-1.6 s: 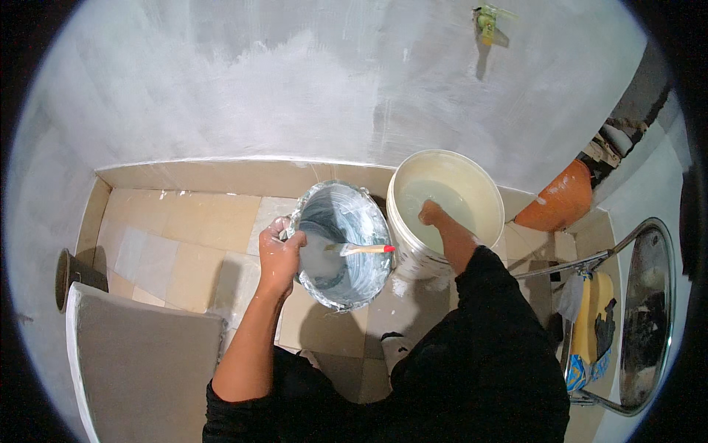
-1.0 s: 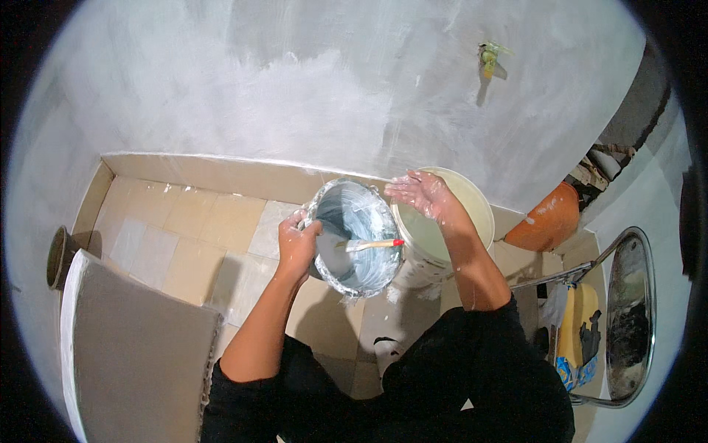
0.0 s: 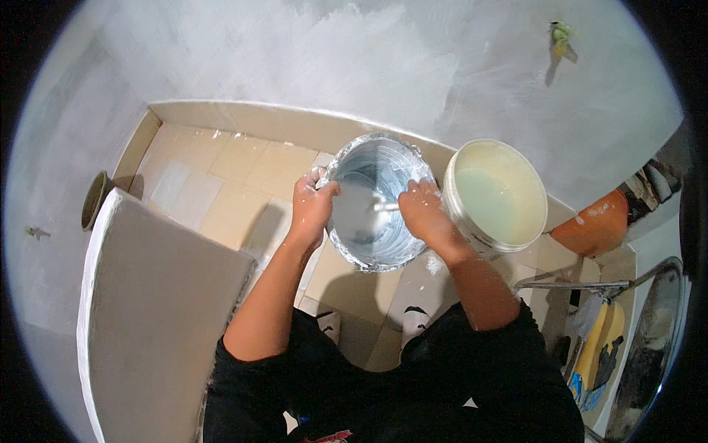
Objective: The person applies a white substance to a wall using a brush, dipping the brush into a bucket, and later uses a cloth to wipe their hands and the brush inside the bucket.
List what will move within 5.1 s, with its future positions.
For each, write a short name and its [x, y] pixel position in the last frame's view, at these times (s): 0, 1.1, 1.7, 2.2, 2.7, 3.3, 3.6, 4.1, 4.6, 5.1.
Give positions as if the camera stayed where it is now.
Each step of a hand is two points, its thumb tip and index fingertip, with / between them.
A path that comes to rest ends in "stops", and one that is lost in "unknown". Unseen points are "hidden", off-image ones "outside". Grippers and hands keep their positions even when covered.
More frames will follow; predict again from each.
paint-smeared grey bucket: [377, 203] [362, 187] [329, 164] [333, 185] [337, 217] [345, 207] [356, 195] stops
wooden paintbrush with red tip: [394, 206] [377, 163] [368, 142] [366, 180] [363, 178] [362, 180] [375, 177] [363, 188] [360, 179] [367, 169]
left hand: [339, 189]/[338, 180] [307, 187]/[312, 161] [278, 179]/[291, 161] [284, 186]/[287, 167] [291, 198]/[290, 192] [296, 194]/[292, 185] [303, 189]/[305, 171] [301, 187]/[300, 173] [303, 185]/[302, 172] [305, 190]/[309, 167]
right hand: [412, 206]/[411, 204] [397, 185]/[389, 171] [394, 158]/[395, 149] [390, 186]/[385, 173] [393, 187]/[385, 174] [392, 186]/[386, 175] [392, 188]/[389, 178] [384, 193]/[375, 185] [381, 191]/[374, 182] [385, 183]/[380, 177]

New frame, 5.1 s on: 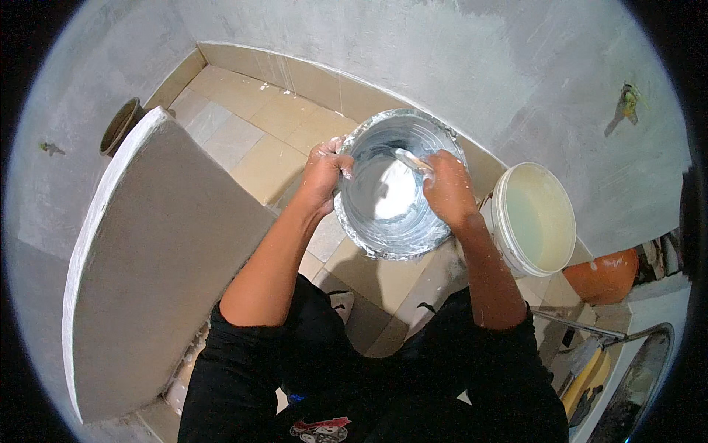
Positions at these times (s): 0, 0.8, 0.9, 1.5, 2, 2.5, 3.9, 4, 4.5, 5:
wooden paintbrush with red tip: [416, 164] [398, 199] [388, 190] [399, 173] [405, 171] [399, 170] [367, 193] [376, 165] [376, 180] [373, 181]
right hand: [428, 180]/[425, 173] [406, 204]/[409, 199] [400, 195]/[401, 189] [408, 183]/[411, 176] [414, 182]/[415, 178] [406, 182]/[407, 175] [378, 195]/[379, 190] [380, 174]/[377, 166] [388, 187]/[388, 182] [382, 187]/[379, 178]

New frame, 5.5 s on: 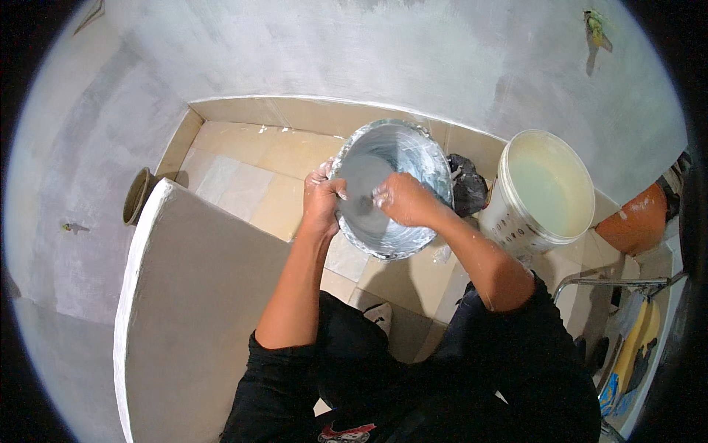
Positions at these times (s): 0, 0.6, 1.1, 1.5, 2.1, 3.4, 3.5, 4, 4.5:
paint-smeared grey bucket: [391, 189] [390, 187] [391, 187] [395, 177] [405, 176] [382, 146] [376, 144] [355, 144] [354, 149]
wooden paintbrush with red tip: [374, 199] [370, 184] [373, 203] [393, 154] [426, 136] [381, 132] [373, 146] [354, 152] [366, 151]
left hand: [345, 190]/[348, 166] [346, 188]/[349, 163] [341, 188]/[343, 168] [344, 188]/[346, 167] [350, 179]/[352, 163] [361, 188]/[362, 183] [356, 188]/[358, 182] [338, 188]/[343, 185] [336, 189]/[339, 185]
right hand: [387, 203]/[389, 197] [389, 191]/[385, 184] [388, 209]/[381, 202] [397, 155]/[401, 146] [430, 136]/[428, 125] [390, 142]/[379, 130] [385, 151]/[373, 142] [368, 157]/[355, 151] [371, 152]/[371, 147]

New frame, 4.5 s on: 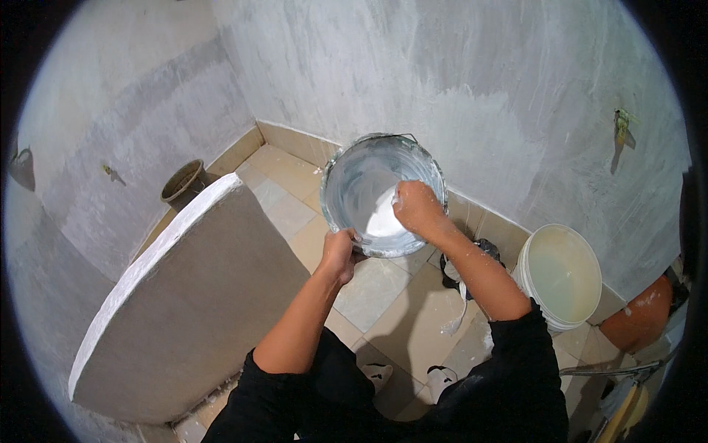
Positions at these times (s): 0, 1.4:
paint-smeared grey bucket: [383, 196] [395, 217]
wooden paintbrush with red tip: [395, 199] [381, 220]
right hand: [400, 201]/[400, 196] [385, 217]/[384, 214]

